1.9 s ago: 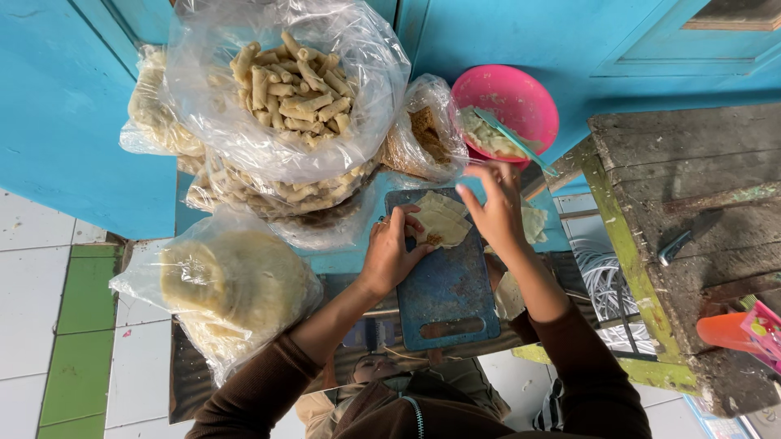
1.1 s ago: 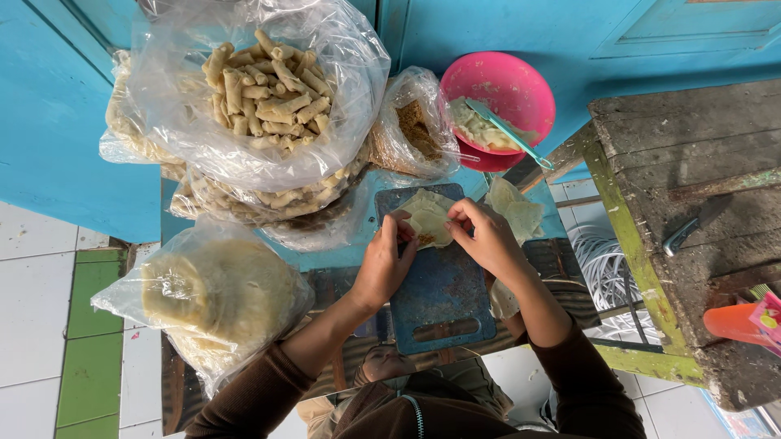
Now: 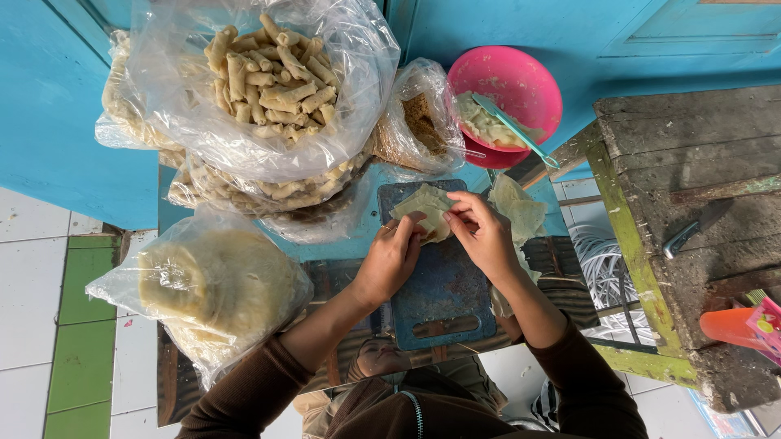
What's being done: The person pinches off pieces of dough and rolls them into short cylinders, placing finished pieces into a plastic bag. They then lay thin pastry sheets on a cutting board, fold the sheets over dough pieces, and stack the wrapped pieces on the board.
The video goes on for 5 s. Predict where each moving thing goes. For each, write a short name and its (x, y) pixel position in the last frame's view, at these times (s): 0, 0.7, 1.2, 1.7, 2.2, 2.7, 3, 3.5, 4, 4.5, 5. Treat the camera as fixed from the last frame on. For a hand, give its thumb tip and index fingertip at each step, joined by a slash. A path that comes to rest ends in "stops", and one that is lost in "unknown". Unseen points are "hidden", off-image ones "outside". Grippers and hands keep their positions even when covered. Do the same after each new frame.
left hand: (417, 237)/(421, 217) (414, 237)/(418, 220) (409, 251)/(416, 231) (417, 223)/(414, 221) (415, 232)/(417, 223) (421, 240)/(418, 230) (414, 230)/(413, 226) (413, 228)/(416, 224) (422, 222)/(410, 219) (422, 216)/(414, 212) (408, 218)/(400, 201)
right hand: (448, 216)/(451, 195) (440, 228)/(438, 206) (440, 237)/(433, 213) (430, 233)/(434, 217) (430, 228)/(439, 215) (441, 234)/(440, 227) (433, 232)/(436, 223) (435, 231)/(434, 223) (437, 221)/(440, 218) (437, 218)/(437, 212) (449, 217)/(432, 200)

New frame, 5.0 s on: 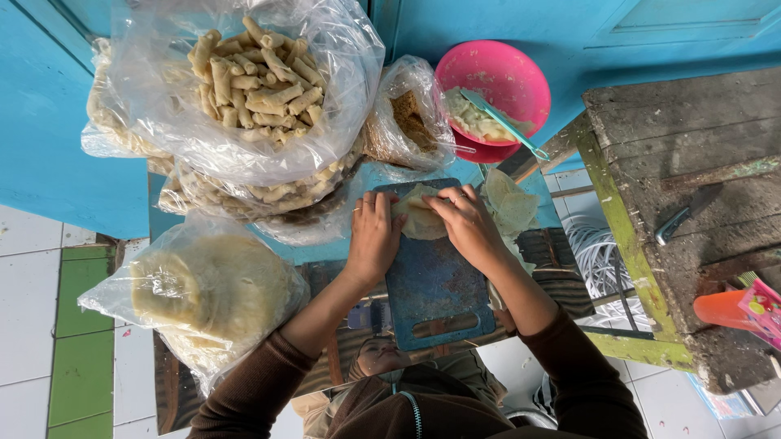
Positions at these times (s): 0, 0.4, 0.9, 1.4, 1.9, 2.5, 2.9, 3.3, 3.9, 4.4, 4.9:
thin pastry sheet (first roll): (419, 201) (441, 181) hidden hidden hidden hidden hidden hidden hidden hidden hidden
small clear plastic spoon: (448, 145) (448, 145) (443, 139) (439, 134) (434, 139) (432, 140) (451, 163) (456, 219) (448, 219) (443, 149) (443, 149)
left hand: (403, 216)/(393, 199) (408, 212)/(400, 205) (410, 206)/(410, 195) (409, 209)/(407, 200) (406, 211)/(402, 198) (405, 212)/(399, 196) (424, 227)/(406, 195) (429, 231)/(405, 188) (407, 218)/(394, 188) (412, 214)/(405, 196) (409, 224)/(405, 200)
right hand: (444, 213)/(426, 197) (451, 180)/(449, 165) (413, 105)/(413, 91) (443, 142)/(444, 135) (444, 144)/(446, 139) (443, 142)/(444, 135) (475, 179)/(473, 170) (478, 229)/(477, 220) (482, 236)/(471, 225) (449, 170)/(459, 162) (442, 217)/(451, 204)

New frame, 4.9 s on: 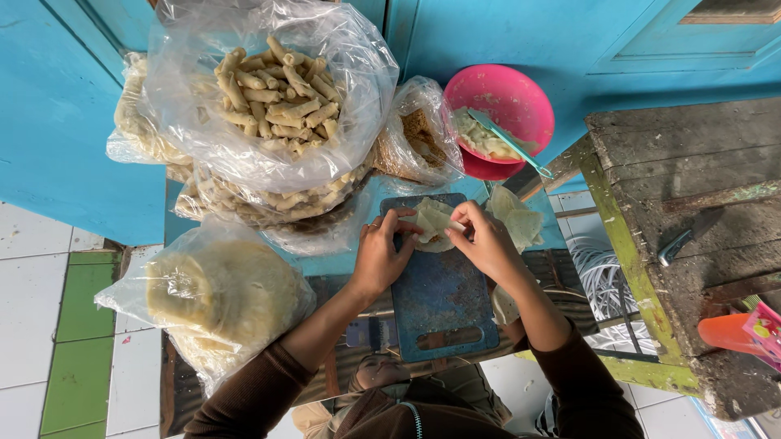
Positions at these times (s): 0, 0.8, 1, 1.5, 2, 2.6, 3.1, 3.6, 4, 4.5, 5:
thin pastry sheet (second roll): (432, 222) (428, 221) (428, 220) (425, 216) (428, 219) (430, 218) (427, 218) (429, 213) (423, 209) (441, 199) (430, 50)
left hand: (414, 237)/(412, 213) (410, 250)/(421, 233) (414, 237)/(415, 229) (419, 228)/(410, 217) (419, 236)/(416, 229) (422, 222)/(413, 220) (422, 222)/(413, 219) (422, 220)/(416, 213) (414, 210)/(398, 199) (418, 211)/(409, 206) (430, 215)/(420, 209)
right hand: (447, 232)/(457, 220) (434, 244)/(430, 234) (426, 257)/(431, 237) (430, 229)/(438, 223) (435, 236)/(434, 228) (434, 229)/(440, 222) (435, 225)/(437, 221) (437, 222)/(437, 215) (441, 215)/(436, 205) (448, 193)/(446, 177) (452, 74)/(454, 56)

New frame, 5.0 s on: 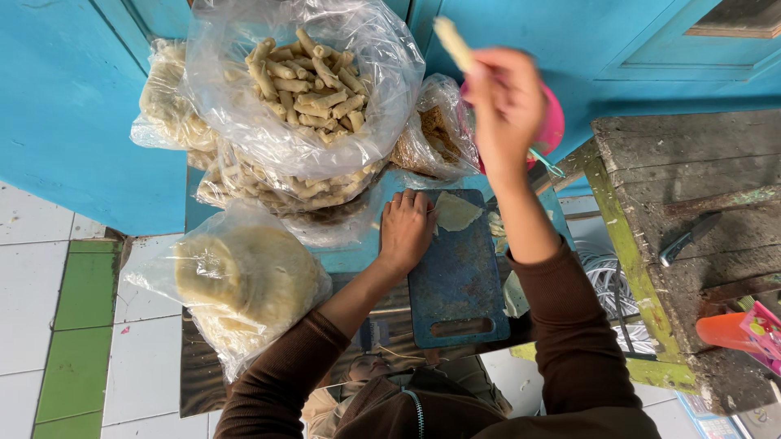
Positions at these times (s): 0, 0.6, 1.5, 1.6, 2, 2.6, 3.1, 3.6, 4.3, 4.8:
small clear plastic spoon: hidden (455, 149) (450, 146) (457, 158) (470, 220) (472, 215) (445, 157) hidden hidden hidden
left hand: (437, 213)/(428, 206) (431, 214)/(424, 196) (426, 215)/(419, 196) (431, 220)/(420, 196) (434, 227)/(423, 196) (432, 229)/(423, 197) (438, 232)/(434, 202) (425, 233)/(430, 214) (424, 230)/(432, 208) (422, 225)/(427, 216)
right hand: (471, 72)/(474, 54) (460, 158)/(465, 152) (464, 153)/(465, 147) (477, 170)/(478, 163) (492, 231)/(493, 222) (500, 228)/(504, 220) (462, 168)/(472, 145) (463, 218)/(480, 209) (450, 217)/(454, 213) (446, 228)/(440, 223)

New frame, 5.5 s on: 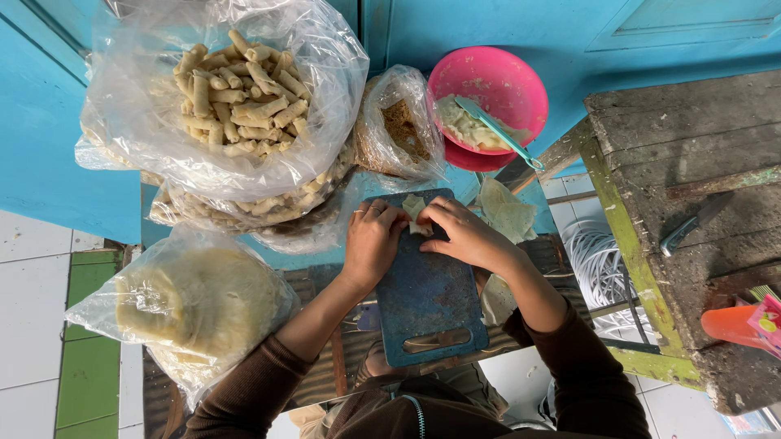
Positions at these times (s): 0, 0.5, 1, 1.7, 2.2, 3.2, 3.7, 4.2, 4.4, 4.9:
thin pastry sheet (third roll): (416, 215) (416, 208) (419, 208) (421, 202) (422, 209) (419, 203) (429, 176) (219, 38) hidden hidden
left hand: (403, 221)/(403, 218) (418, 221)/(407, 218) (416, 217)/(407, 214) (417, 202)/(408, 199) (420, 212)/(409, 207) (411, 187)/(398, 178) (401, 229)/(387, 198) (418, 251)/(406, 223) (417, 252)/(408, 225) (478, 276)/(464, 242)
right hand: (425, 248)/(423, 224) (427, 216)/(427, 204) (432, 214)/(431, 209) (425, 199)/(428, 194) (432, 211)/(435, 206) (437, 206)/(429, 195) (441, 181)/(443, 157) (287, 67)/(288, 24) (435, 187)/(438, 180) (487, 257)/(490, 249)

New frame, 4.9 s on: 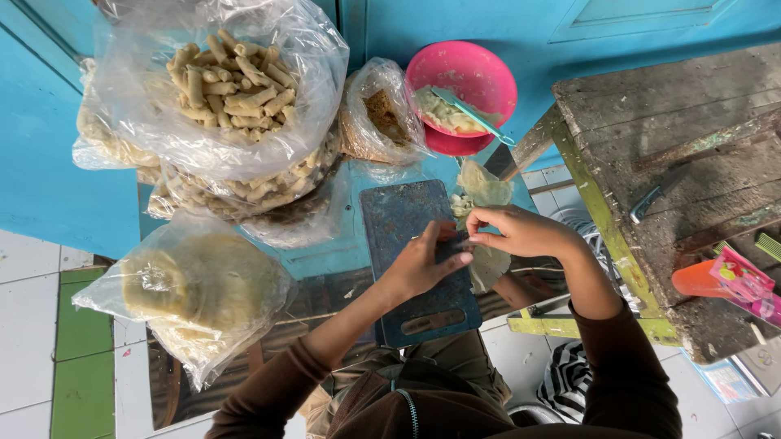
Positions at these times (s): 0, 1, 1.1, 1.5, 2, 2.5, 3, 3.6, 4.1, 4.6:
torn thin pastry sheet: (487, 262) (490, 246) (445, 224) (419, 237) (416, 231) (424, 229) (432, 229) stops
left hand: (469, 259)/(453, 229) (468, 239)/(471, 218) (435, 223)/(433, 197) (407, 219)/(396, 198) (413, 226)/(399, 208) (412, 240)/(399, 211) (416, 240)/(403, 211) stops
right hand: (477, 242)/(479, 235) (550, 204)/(547, 196) (535, 201)/(531, 191) (420, 235)/(414, 214) (421, 225)/(424, 207) (440, 206)/(441, 185) (466, 147)/(452, 131) (470, 142)/(465, 131) (467, 143)/(467, 130) (448, 222)/(425, 216)

